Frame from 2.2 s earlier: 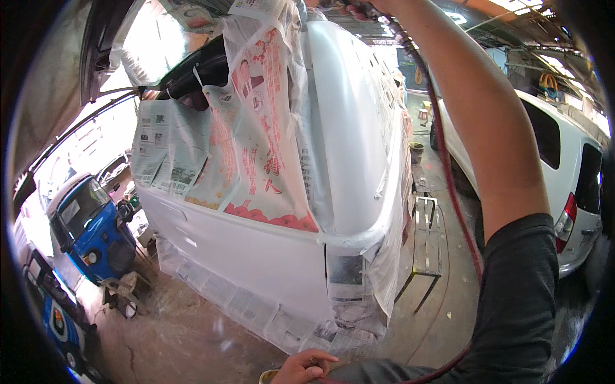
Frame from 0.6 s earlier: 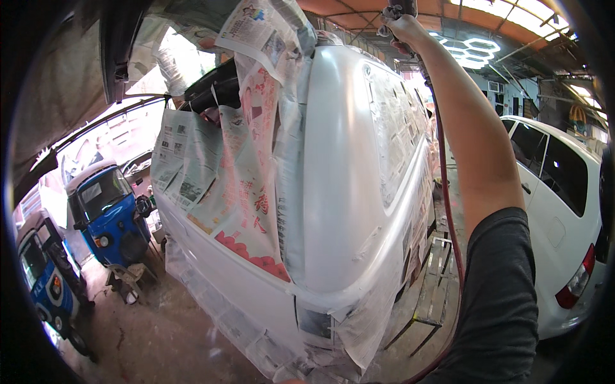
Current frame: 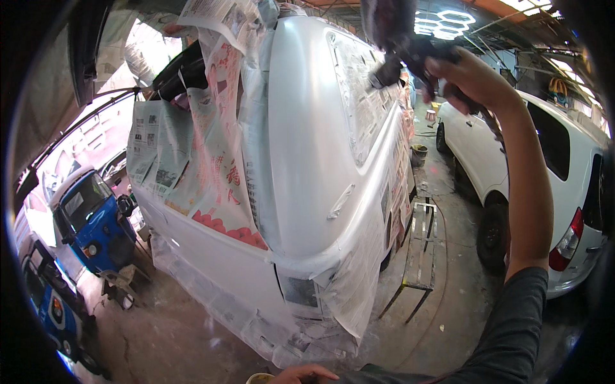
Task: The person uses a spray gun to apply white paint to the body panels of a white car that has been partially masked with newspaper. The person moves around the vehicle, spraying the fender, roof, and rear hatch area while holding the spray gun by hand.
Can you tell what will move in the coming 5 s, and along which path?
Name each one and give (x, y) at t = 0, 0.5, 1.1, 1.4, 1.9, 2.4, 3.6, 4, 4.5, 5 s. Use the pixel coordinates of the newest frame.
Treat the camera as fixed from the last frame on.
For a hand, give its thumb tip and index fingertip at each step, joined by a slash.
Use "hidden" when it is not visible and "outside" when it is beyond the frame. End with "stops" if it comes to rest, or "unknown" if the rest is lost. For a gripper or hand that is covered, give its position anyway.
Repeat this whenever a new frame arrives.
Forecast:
paint spray gun with dark cup: (402, 48) (383, 28) (383, 30) (398, 98) (434, 119) (431, 140) (502, 273) (503, 256) (499, 280) (487, 302)
red air hose: (432, 375) (490, 193) (482, 166) (495, 187) (507, 226) (511, 268) (465, 313) (485, 267) (488, 320) (479, 335)
left hand: outside/(335, 378) (388, 371)/(391, 362) (446, 320)/(441, 317) (450, 318)/(445, 315) (450, 345)/(448, 339) (454, 371)/(453, 363) (416, 329)/(413, 329) (461, 280)/(455, 282) (472, 361)/(469, 358) (485, 377)/(483, 378)
right hand: (421, 58)/(424, 70) (394, 39)/(393, 48) (387, 40)/(387, 50) (414, 113)/(411, 114) (437, 144)/(436, 144) (434, 161)/(430, 169) (503, 286)/(500, 277) (505, 269)/(500, 261) (506, 292)/(500, 291) (502, 309)/(496, 309)

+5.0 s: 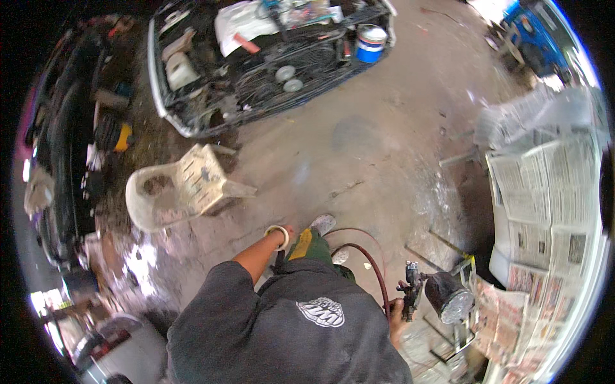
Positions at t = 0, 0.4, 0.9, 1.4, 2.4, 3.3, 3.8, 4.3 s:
paint spray gun with dark cup: (428, 288) (366, 262) (269, 253) (233, 257) (292, 340) (277, 326) (270, 328) outside
red air hose: (373, 263) (319, 273) (230, 257) (207, 257) (257, 335) (261, 280) (273, 272) (274, 315)
paint-stained white plastic chair: (187, 187) (187, 187) (187, 187) (175, 187) (287, 186) (392, 205) (409, 189) (407, 238)
left hand: (292, 234)/(291, 233) (245, 259)/(241, 257) (165, 227)/(164, 237) (163, 222)/(166, 222) (223, 184)/(225, 171) (362, 157)/(365, 154) (354, 157)/(357, 153) (356, 175)/(363, 170)
right hand: (394, 299)/(397, 296) (347, 285)/(354, 266) (250, 274)/(267, 251) (216, 275)/(229, 260) (263, 344)/(278, 338) (256, 293)/(280, 312) (248, 302)/(274, 321) (213, 365)/(234, 382)

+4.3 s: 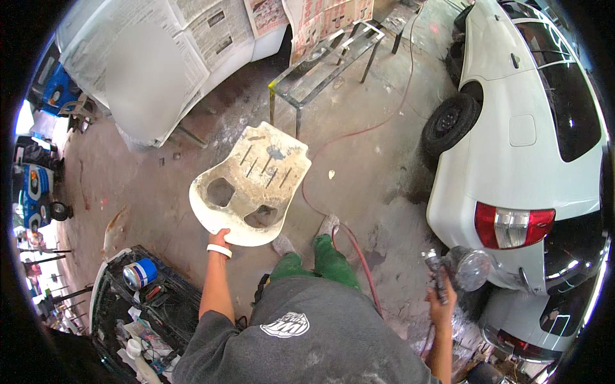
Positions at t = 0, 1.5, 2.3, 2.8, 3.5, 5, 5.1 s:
paint spray gun with dark cup: (450, 269) (381, 30) outside hidden hidden hidden hidden
red air hose: (361, 259) (343, 21) hidden hidden hidden hidden hidden
paint-stained white plastic chair: (248, 184) outside stops
left hand: (228, 229)/(222, 221) (238, 178)/(232, 190) (273, 88)/(267, 113) unknown
right hand: (427, 292)/(438, 271) (372, 47)/(369, 44) outside unknown

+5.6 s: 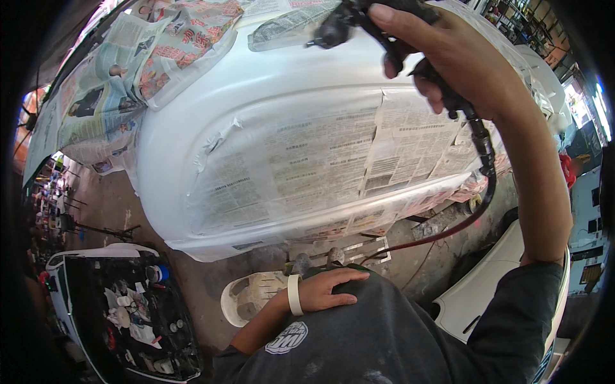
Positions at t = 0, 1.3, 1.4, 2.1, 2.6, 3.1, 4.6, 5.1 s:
paint spray gun with dark cup: (365, 14) (471, 109) (433, 108) (372, 111) (529, 117) (546, 121) (544, 111) (545, 131)
red air hose: (452, 231) (426, 247) (407, 253) (400, 255) (473, 221) (500, 214) (525, 201) (507, 205)
left hand: (354, 301)/(368, 275) (334, 308)/(348, 283) (332, 311)/(346, 285) (325, 300)/(337, 279) (321, 265)/(337, 256) (325, 255)/(333, 250) (354, 245)/(354, 240) (350, 246)/(351, 243)
right hand: (370, 10)/(391, 53) (454, 132)/(453, 134) (413, 139)/(416, 138) (360, 158)/(376, 149) (520, 122)/(516, 129) (540, 123)/(536, 128) (545, 122)/(540, 129) (539, 135)/(536, 139)

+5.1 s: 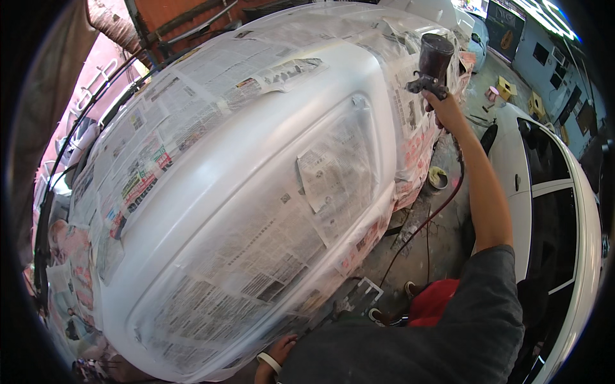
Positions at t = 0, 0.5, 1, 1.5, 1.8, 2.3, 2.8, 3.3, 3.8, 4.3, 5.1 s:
paint spray gun with dark cup: (430, 79) (430, 106) (429, 144) (427, 173) (429, 192) (450, 102) (434, 173) (411, 206) (388, 239) (423, 201) (427, 195)
red air hose: (434, 214) (435, 237) (414, 261) (390, 268) (388, 273) (415, 225) (391, 260) (387, 275) (373, 295) (381, 278) (392, 283)
left hand: (294, 342)/(297, 337) (292, 340)/(296, 334) (287, 343)/(292, 336) (283, 336)/(288, 331) (283, 333)/(287, 330) (285, 330)/(290, 328) (282, 334)/(287, 332) (276, 335)/(282, 335) (277, 335)/(283, 336) (278, 337)/(284, 338) (277, 346)/(284, 347)
right hand: (424, 93)/(427, 99) (424, 123)/(428, 128) (421, 160)/(422, 165) (417, 177)/(414, 184) (417, 192)/(416, 196) (443, 106)/(435, 115) (424, 173)/(422, 177) (397, 217)/(407, 214) (380, 255)/(386, 250) (406, 204)/(409, 205) (413, 205)/(420, 203)

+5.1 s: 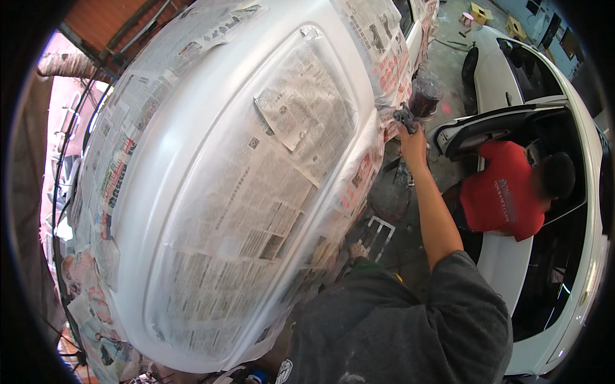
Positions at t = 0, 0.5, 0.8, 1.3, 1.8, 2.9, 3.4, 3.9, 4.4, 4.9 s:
paint spray gun with dark cup: (412, 112) (382, 168) (345, 235) (366, 271) (376, 255) (403, 263) (402, 294) (401, 316) (377, 325) (378, 333)
red air hose: (396, 213) (393, 237) (389, 267) (380, 312) hidden (398, 293) (398, 324) (396, 353) (370, 351) (375, 344)
left hand: (297, 304)/(304, 305) (296, 314)/(304, 315) (300, 323)/(306, 325) (321, 332)/(327, 334) (332, 337)/(337, 334) (320, 345)/(327, 348) (315, 346)/(316, 346) (318, 369)/(317, 369) (322, 363)/(314, 366) (309, 359)/(301, 360)
right hand: (399, 125)/(407, 123) (372, 190)/(382, 181) (344, 257)/(350, 246) (360, 292)/(359, 275) (385, 265)/(379, 260) (393, 272)/(395, 275) (390, 299)/(394, 296) (392, 326)/(398, 321) (372, 335)/(375, 332) (377, 343)/(377, 339)

